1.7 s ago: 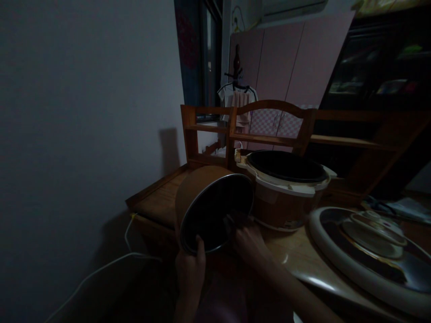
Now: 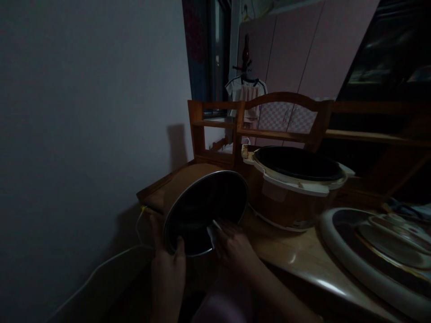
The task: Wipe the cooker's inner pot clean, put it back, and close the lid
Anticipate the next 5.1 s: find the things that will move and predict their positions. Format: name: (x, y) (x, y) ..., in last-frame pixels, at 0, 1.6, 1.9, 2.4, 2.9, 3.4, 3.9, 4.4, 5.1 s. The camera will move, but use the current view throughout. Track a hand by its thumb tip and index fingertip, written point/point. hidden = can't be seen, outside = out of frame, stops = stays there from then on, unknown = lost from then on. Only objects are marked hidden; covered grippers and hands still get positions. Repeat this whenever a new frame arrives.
brown inner pot with black interior: (205, 209) (218, 204) stops
white wipe: (213, 232) (229, 230) (229, 230) (229, 230) (229, 230) (220, 227) (224, 222) (233, 216) (229, 221)
left hand: (182, 233)/(163, 220) (196, 227)/(190, 229) (196, 227)/(190, 228) (197, 228)/(196, 233) (196, 227)/(192, 229) (197, 228)/(195, 231) (197, 228)/(193, 228) stops

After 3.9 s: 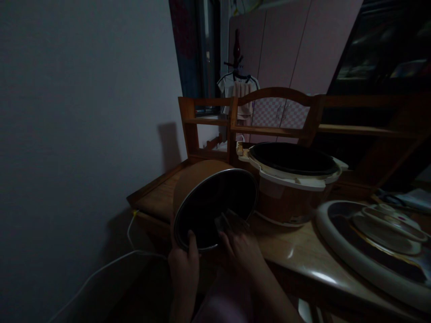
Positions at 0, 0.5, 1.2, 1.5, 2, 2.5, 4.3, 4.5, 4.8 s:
white wipe: (222, 223) (230, 215) (227, 221) (228, 216) (224, 224) (228, 218) (217, 197) (211, 206) (205, 218)
right hand: (223, 233)/(220, 218) (237, 230)/(226, 212) (231, 234)/(222, 219) (232, 229)/(225, 213) (224, 237)/(220, 223) (230, 230)/(226, 214) (207, 206)/(212, 206) (208, 211)/(212, 217) (206, 216)/(211, 221)

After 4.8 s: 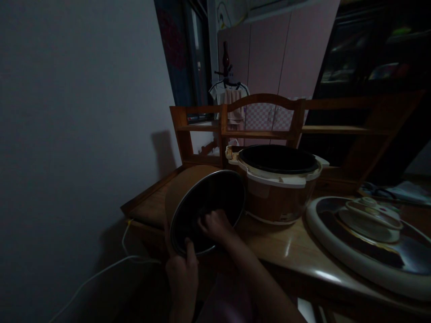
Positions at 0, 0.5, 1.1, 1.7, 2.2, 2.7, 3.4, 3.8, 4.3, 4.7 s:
white wipe: (199, 223) (191, 226) (191, 228) (197, 218) (202, 209) (203, 219) (219, 203) (215, 217) (218, 221) (231, 206)
left hand: (191, 239)/(189, 242) (190, 239)/(189, 240) (190, 239)/(188, 241) (190, 239)/(188, 241) (190, 238)/(185, 238) (189, 237)/(178, 231) (189, 237)/(177, 232) (190, 237)/(179, 232) stops
right hand: (200, 220)/(206, 225) (196, 223)/(200, 228) (195, 226)/(203, 232) (199, 216)/(204, 223) (206, 211)/(207, 217) (205, 221)/(207, 224) (221, 216)/(214, 206) (218, 232)/(214, 231) (218, 240)/(214, 231) (235, 220)/(227, 209)

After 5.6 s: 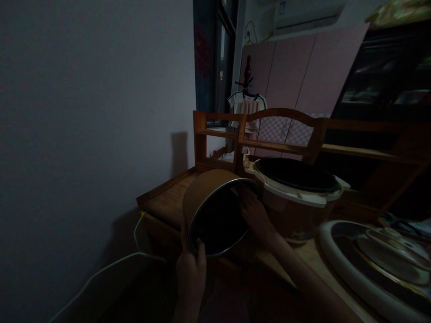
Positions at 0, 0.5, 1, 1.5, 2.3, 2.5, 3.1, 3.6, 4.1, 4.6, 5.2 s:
white wipe: (237, 193) (236, 197) (239, 199) (242, 203) (239, 194) (233, 190) (233, 193) (234, 197) (236, 199) (241, 204) (235, 196)
right hand: (246, 206)/(235, 193) (240, 208)/(233, 198) (244, 214)/(236, 201) (247, 218)/(239, 205) (246, 213)/(235, 198) (235, 204)/(226, 190) (231, 205)/(229, 192) (233, 210)/(230, 196) (233, 214)/(231, 202) (237, 219)/(235, 207) (235, 208)/(230, 195)

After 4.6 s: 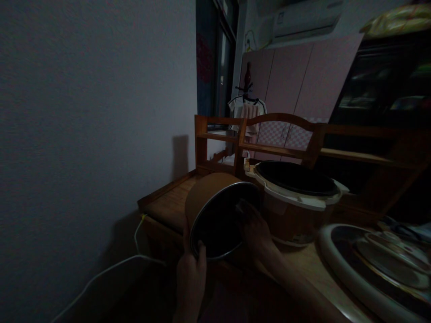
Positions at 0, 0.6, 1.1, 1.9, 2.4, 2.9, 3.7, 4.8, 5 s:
white wipe: (241, 207) (235, 199) (231, 208) (231, 212) (237, 201) (238, 203) (241, 214) (248, 213) (248, 210)
right hand: (238, 222)/(236, 210) (235, 211)/(230, 198) (227, 219)/(225, 209) (226, 227)/(223, 216) (234, 214)/(231, 202) (235, 220)/(231, 210) (237, 233)/(235, 219) (252, 234)/(245, 219) (252, 230)/(246, 214)

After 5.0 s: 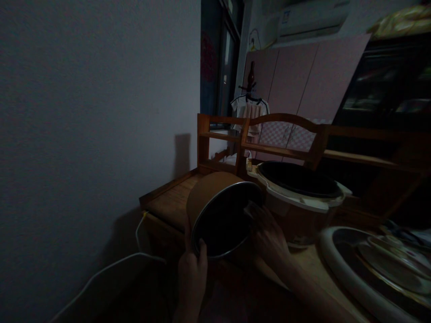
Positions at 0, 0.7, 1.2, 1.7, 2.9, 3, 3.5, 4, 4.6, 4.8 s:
brown inner pot with black interior: (225, 215) (224, 214) (225, 215) (225, 215) (224, 214) (224, 214) (224, 214) (225, 215) (215, 215) (214, 209)
white wipe: (250, 210) (246, 204) (239, 199) (239, 199) (242, 224) (240, 227) (239, 228) (239, 228) (218, 236) (205, 233)
left hand: (204, 238)/(194, 231) (204, 239)/(192, 229) (203, 239)/(195, 230) (203, 239)/(193, 231) (203, 238)/(192, 229) (203, 238)/(192, 230) (204, 238)/(192, 230) (203, 241)/(196, 233) (193, 226)/(187, 207) (193, 204)/(194, 187)
right hand: (253, 230)/(247, 214) (248, 222)/(244, 209) (243, 214)/(237, 203) (244, 215)/(239, 201) (248, 245)/(239, 226) (248, 248)/(238, 227) (244, 250)/(236, 229) (234, 252)/(236, 229) (214, 256)/(216, 236) (193, 252)/(204, 232)

